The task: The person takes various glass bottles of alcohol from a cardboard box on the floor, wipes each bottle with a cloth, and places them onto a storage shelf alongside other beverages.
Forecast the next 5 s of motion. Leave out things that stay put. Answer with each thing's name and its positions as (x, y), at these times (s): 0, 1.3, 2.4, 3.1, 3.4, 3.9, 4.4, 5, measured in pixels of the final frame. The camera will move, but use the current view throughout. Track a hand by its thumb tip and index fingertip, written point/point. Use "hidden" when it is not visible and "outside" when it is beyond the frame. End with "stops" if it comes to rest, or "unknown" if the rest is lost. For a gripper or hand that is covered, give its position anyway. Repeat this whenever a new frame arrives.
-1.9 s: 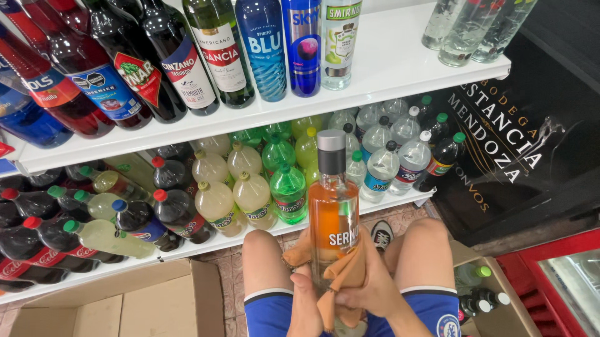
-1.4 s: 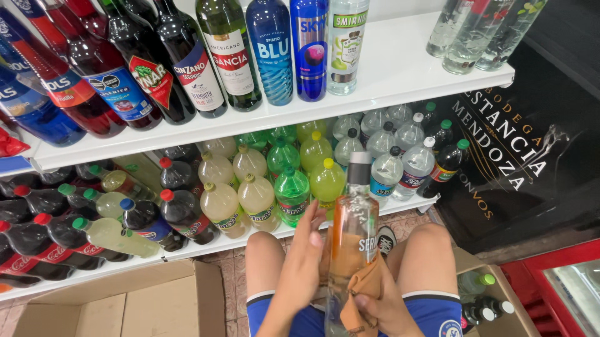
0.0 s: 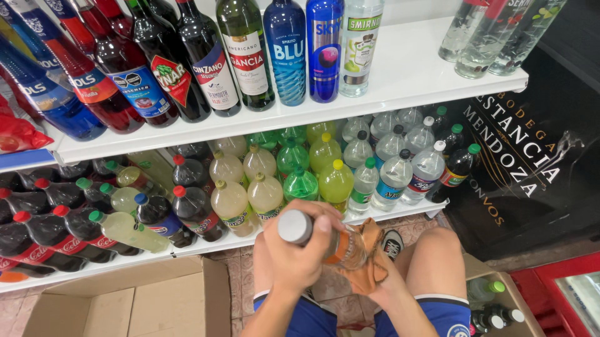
orange-label Sernova vodka bottle: (335, 245) (299, 255) (293, 251) (377, 165) (406, 125) (440, 28) (436, 17) (444, 16)
orange cleaning cloth: (367, 260) (339, 225) (296, 171) stops
left hand: (329, 220)/(332, 229) (278, 221)/(283, 236) (292, 222)/(290, 234) (415, 136)/(396, 126) (425, 89)/(407, 83) outside outside outside
right hand: (363, 233)/(345, 235) (331, 232)/(327, 227) (327, 223)/(308, 235) (390, 170)/(359, 184) (414, 180)/(379, 186) (419, 184)/(387, 193) (421, 181)/(391, 190) (416, 178)/(388, 187)

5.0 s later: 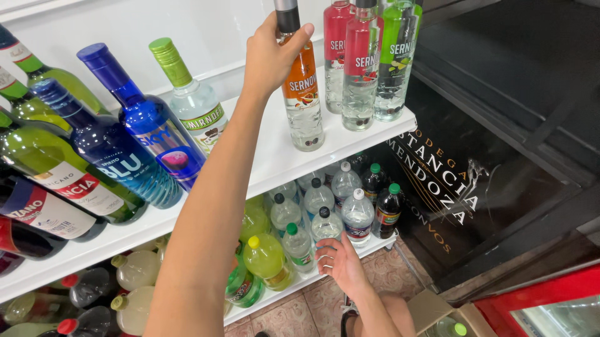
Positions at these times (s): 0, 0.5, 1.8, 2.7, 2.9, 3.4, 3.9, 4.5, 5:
orange-label Sernova vodka bottle: (301, 86) (301, 83) (324, 79) (329, 79) (329, 80) (329, 79) (329, 80) (334, 93) (334, 93)
left hand: (312, 29)/(296, 40) (320, 124)/(284, 100) (335, 133)/(314, 108) (338, 134)/(316, 108) (339, 134)/(315, 111) (340, 134)/(313, 114) (341, 136)/(311, 114) (317, 287)/(308, 262) (294, 332)/(299, 326)
right hand: (343, 236)/(318, 251) (349, 237)/(325, 250) (343, 237)/(320, 252) (342, 239)/(321, 253) (341, 239)/(321, 253) (341, 240)/(321, 253) (340, 240)/(321, 254) (338, 251)/(319, 263) (436, 316)/(411, 314)

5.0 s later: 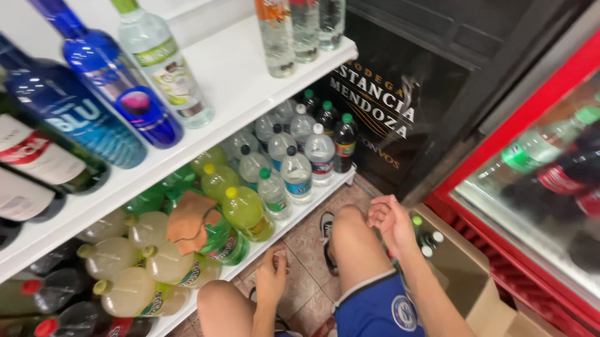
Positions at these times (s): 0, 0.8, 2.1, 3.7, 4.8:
black-label Sernova vodka bottle: (421, 255) (421, 255) (421, 257) (331, 312) (219, 306)
left hand: (284, 259)/(287, 255) (276, 266)/(279, 268) (279, 266)/(281, 268) (317, 282)/(348, 287) (228, 307)/(277, 292)
right hand: (394, 202)/(375, 209) (434, 270)/(441, 273) (435, 275)/(448, 279) (342, 247)/(339, 232) (210, 229)/(212, 228)

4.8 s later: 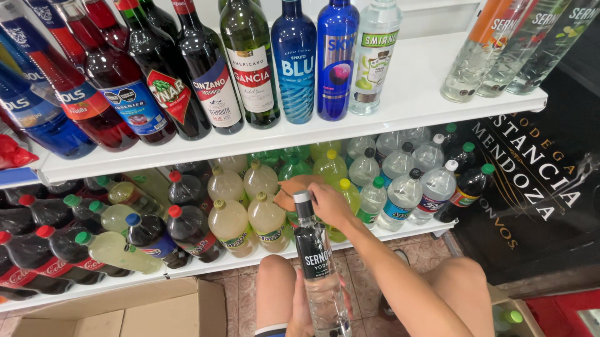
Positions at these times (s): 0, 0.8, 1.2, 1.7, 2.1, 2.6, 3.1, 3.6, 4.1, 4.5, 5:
orange cleaning cloth: (294, 192) (323, 234) (320, 263) (338, 223) (340, 228) (349, 262) (342, 258) (363, 293) (359, 289) (396, 313) (359, 323)
black-label Sernova vodka bottle: (319, 267) (333, 275) (318, 262) (338, 280) (342, 274) (332, 255) (324, 245) (352, 251) (356, 264) (368, 278) (336, 275)
left hand: (299, 276)/(345, 290) (316, 279)/(340, 270) (324, 283)/(314, 266) (319, 276)/(362, 303) (324, 272)/(361, 299) (318, 271)/(347, 262) (314, 257)/(342, 250) (356, 264)/(349, 251) (374, 198)/(372, 217) (362, 193)/(360, 217) (345, 229)/(337, 251)
right hand: (312, 204)/(314, 204) (319, 282)/(310, 255) (316, 314)/(304, 285) (333, 237)/(340, 209) (335, 227)/(341, 210) (332, 287)/(354, 252) (324, 285)/(350, 246) (338, 304)/(350, 272) (347, 307)/(352, 273) (391, 314)/outside (353, 276)/(334, 282)

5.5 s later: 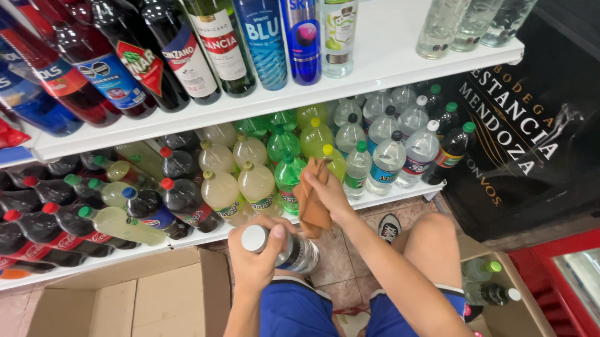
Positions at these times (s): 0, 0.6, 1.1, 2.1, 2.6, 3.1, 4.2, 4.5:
orange cleaning cloth: (312, 198) (283, 155) stops
black-label Sernova vodka bottle: (289, 251) (262, 245) (340, 189) (429, 35) outside outside outside outside
left hand: (283, 228)/(283, 248) (270, 226)/(270, 243) (355, 159)/(351, 178) outside outside outside (389, 58)/(371, 31) (394, 55)/(374, 29)
right hand: (307, 177)/(308, 172) (302, 178)/(302, 177) (346, 203)/(316, 230) (405, 177)/(364, 186) (400, 171)/(365, 182) stops

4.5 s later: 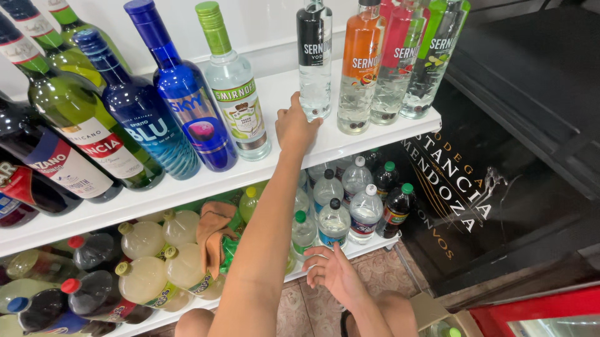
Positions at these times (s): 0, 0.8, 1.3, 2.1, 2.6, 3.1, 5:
left hand: (322, 123)/(300, 98) (327, 136)/(306, 116) (273, 307)/(274, 299) (266, 310)/(271, 312) (271, 331)/(278, 328) outside (285, 332)/outside
right hand: (337, 247)/(306, 260) (338, 244)/(309, 256) (320, 253)/(299, 268) (333, 272)/(317, 278) outside outside outside

